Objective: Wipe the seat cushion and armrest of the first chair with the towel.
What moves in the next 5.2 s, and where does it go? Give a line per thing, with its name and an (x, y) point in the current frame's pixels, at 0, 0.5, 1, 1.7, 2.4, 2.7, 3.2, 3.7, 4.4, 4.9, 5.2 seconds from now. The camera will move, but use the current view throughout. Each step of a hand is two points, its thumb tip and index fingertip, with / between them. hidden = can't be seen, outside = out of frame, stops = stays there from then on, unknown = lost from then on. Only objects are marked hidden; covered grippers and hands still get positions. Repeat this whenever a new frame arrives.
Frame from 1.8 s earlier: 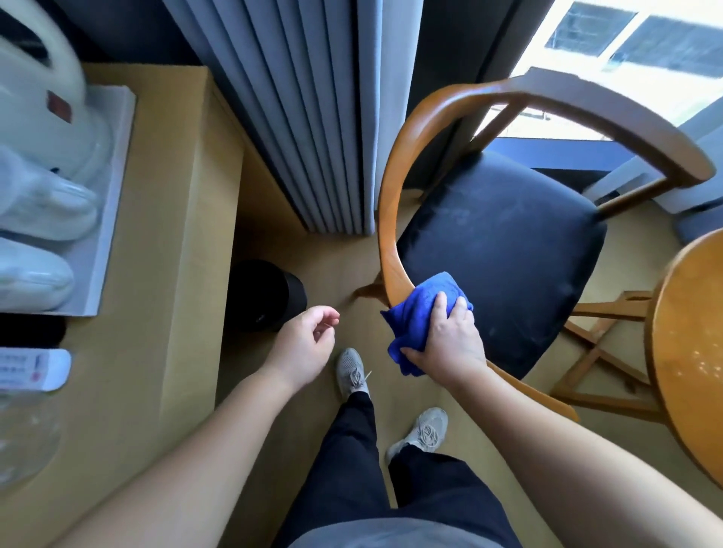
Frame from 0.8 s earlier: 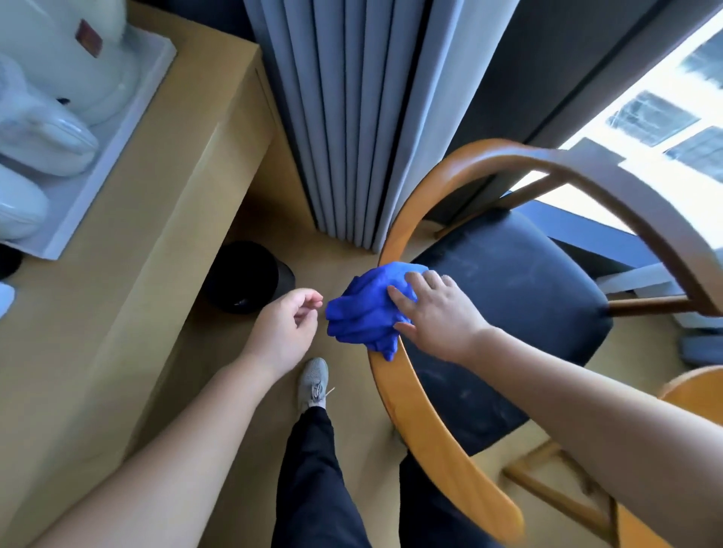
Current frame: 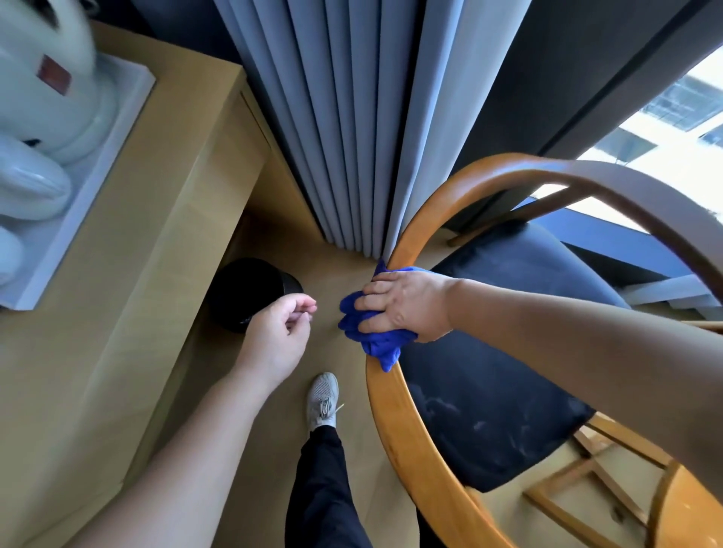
blue towel: (380, 316) (409, 235) (452, 190) (547, 176) (640, 198) (694, 238) outside outside (597, 284) (507, 200) (450, 244)
left hand: (305, 314)/(318, 303) (339, 296)/(351, 287) (375, 269)/(387, 259) (461, 239)/(474, 232) (528, 250)/(538, 244) (572, 272)/(582, 264) (635, 305)/(644, 299) (629, 307)/(639, 300) (427, 282)/(415, 233) (403, 284)/(403, 217) (394, 288)/(403, 216)
right hand: (408, 332)/(356, 322) (423, 266)/(390, 231) (450, 224)/(434, 169) (533, 198)/(545, 152) (616, 218)/(638, 190) (671, 253)/(698, 227) outside outside (589, 273)/(603, 262) (504, 193)/(516, 184) (438, 245)/(452, 208)

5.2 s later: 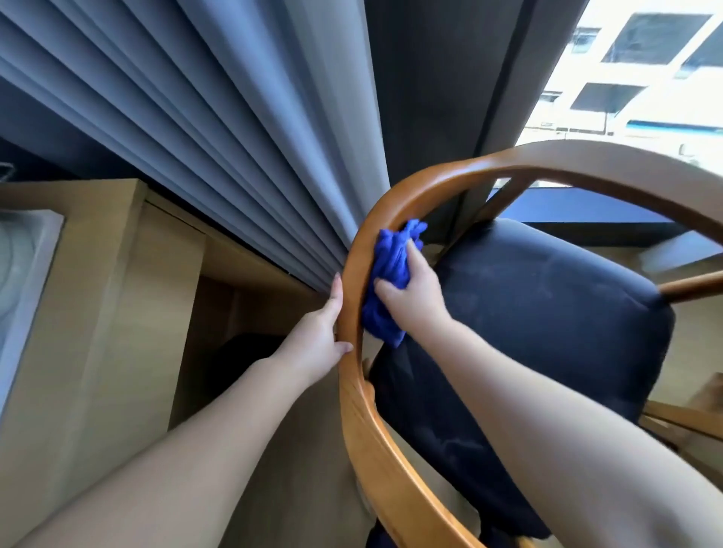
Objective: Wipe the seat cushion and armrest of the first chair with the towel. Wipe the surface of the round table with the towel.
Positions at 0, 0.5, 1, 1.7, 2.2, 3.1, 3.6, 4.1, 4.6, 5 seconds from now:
blue towel: (392, 280) (434, 218) (378, 343) (450, 493) hidden hidden hidden outside outside outside
left hand: (352, 341)/(334, 267) (353, 353)/(339, 266) (344, 350)/(341, 268) (444, 497)/(441, 411) unknown
right hand: (378, 286)/(382, 243) (432, 212)/(438, 201) (367, 346)/(368, 302) (424, 531)/(437, 403) unknown

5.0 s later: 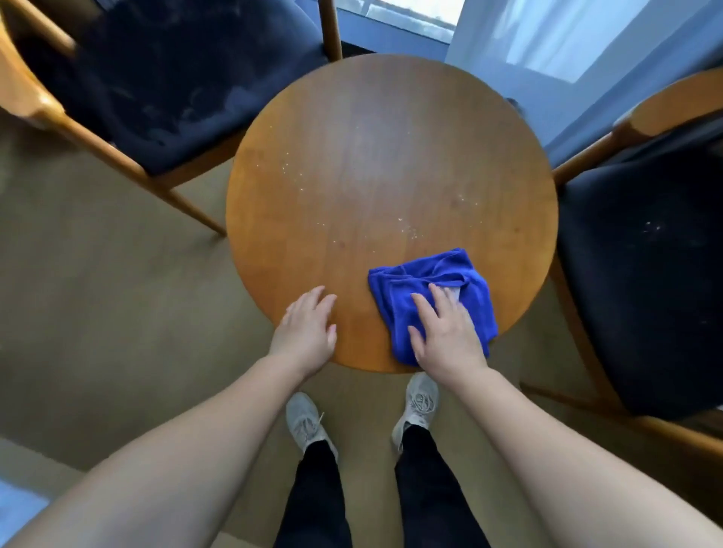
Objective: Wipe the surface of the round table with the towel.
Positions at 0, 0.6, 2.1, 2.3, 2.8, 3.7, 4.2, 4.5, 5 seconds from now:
blue towel: (434, 303) (470, 248) (407, 292) (415, 232) (402, 181) (365, 337) (322, 288) (354, 217) (376, 152)
left hand: (336, 319)/(330, 287) (328, 310)/(300, 272) (327, 309)/(301, 271) (325, 311)/(304, 272) (321, 314)/(304, 272) (227, 334)/(244, 307) (212, 301)/(232, 267) (250, 260)/(248, 223) (252, 258)/(249, 223)
right hand: (410, 327)/(419, 293) (430, 254)/(446, 228) (368, 291)/(393, 259) (376, 238)/(395, 202) (363, 190)/(377, 157) (327, 329)/(357, 301) (283, 288)/(305, 252) (316, 218)/(333, 184) (338, 155)/(357, 126)

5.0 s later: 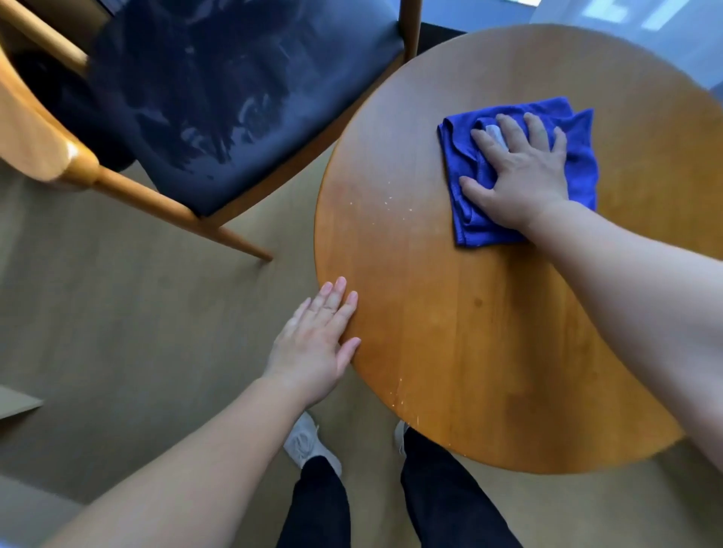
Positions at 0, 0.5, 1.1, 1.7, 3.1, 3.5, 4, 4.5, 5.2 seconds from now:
blue towel: (516, 169) (467, 367) (427, 360) (409, 159) (368, 148) (457, 112) (565, 125) (477, 71) (683, 156)
left hand: (361, 331)/(351, 282) (353, 329)/(354, 283) (316, 325)/(348, 290) (249, 356)/(270, 321) (297, 259)/(307, 229) (396, 213)/(395, 179) (426, 193)/(422, 155) (422, 196)/(417, 169) (425, 194)/(414, 160)
right hand: (463, 177)/(479, 132) (411, 363)/(442, 321) (375, 398)/(411, 325) (360, 166)/(402, 116) (324, 149)/(343, 105) (425, 108)/(452, 64) (511, 124)/(552, 82) (425, 72)/(449, 28) (631, 140)/(680, 117)

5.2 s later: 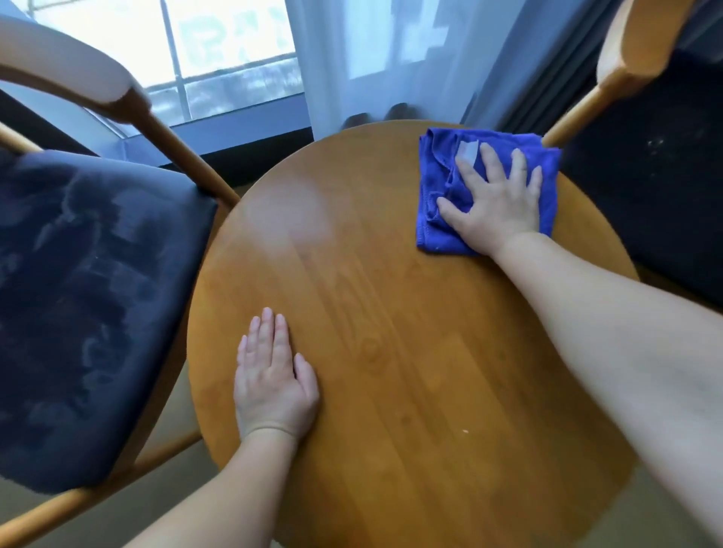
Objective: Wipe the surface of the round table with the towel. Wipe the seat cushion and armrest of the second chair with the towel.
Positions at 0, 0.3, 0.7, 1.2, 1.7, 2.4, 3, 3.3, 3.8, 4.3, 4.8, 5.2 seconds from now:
blue towel: (486, 190) (577, 223) (595, 249) (532, 177) (419, 137) (467, 289) (502, 513) outside hidden hidden hidden hidden
left hand: (299, 352)/(274, 317) (300, 353)/(275, 318) (300, 354)/(273, 317) (300, 352)/(274, 322) (299, 351)/(275, 322) (304, 350)/(286, 315) (331, 520)/(331, 472) outside unknown
right hand: (440, 200)/(464, 158) (530, 222)/(564, 190) (579, 241)/(629, 213) (502, 162)/(539, 135) (377, 122)/(408, 113) (427, 313)/(435, 275) outside/(467, 479) outside unknown

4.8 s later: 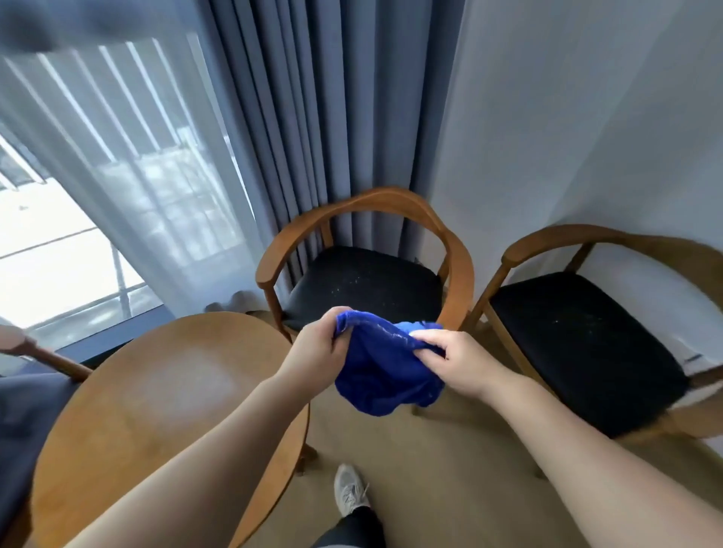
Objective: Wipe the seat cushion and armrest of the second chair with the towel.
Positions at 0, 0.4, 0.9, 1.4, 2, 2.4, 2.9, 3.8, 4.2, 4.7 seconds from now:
blue towel: (386, 362) (368, 282) (381, 235) (397, 183) (377, 224) (354, 232) (327, 261) (309, 292) (295, 291) (298, 303)
left hand: (352, 322)/(366, 316) (338, 234)/(350, 229) (358, 201)/(335, 195) (391, 196)/(375, 188) (378, 217)/(357, 203) (351, 220)/(334, 218) (286, 260)/(282, 255) (272, 259)/(262, 253) stops
right hand: (413, 349)/(396, 341) (406, 281)/(410, 284) (391, 204)/(372, 187) (381, 152)/(381, 148) (370, 199)/(370, 211) (360, 238)/(343, 224) (328, 260)/(323, 252) (316, 306)/(301, 288) (288, 299)/(290, 288) (303, 313)/(295, 310)

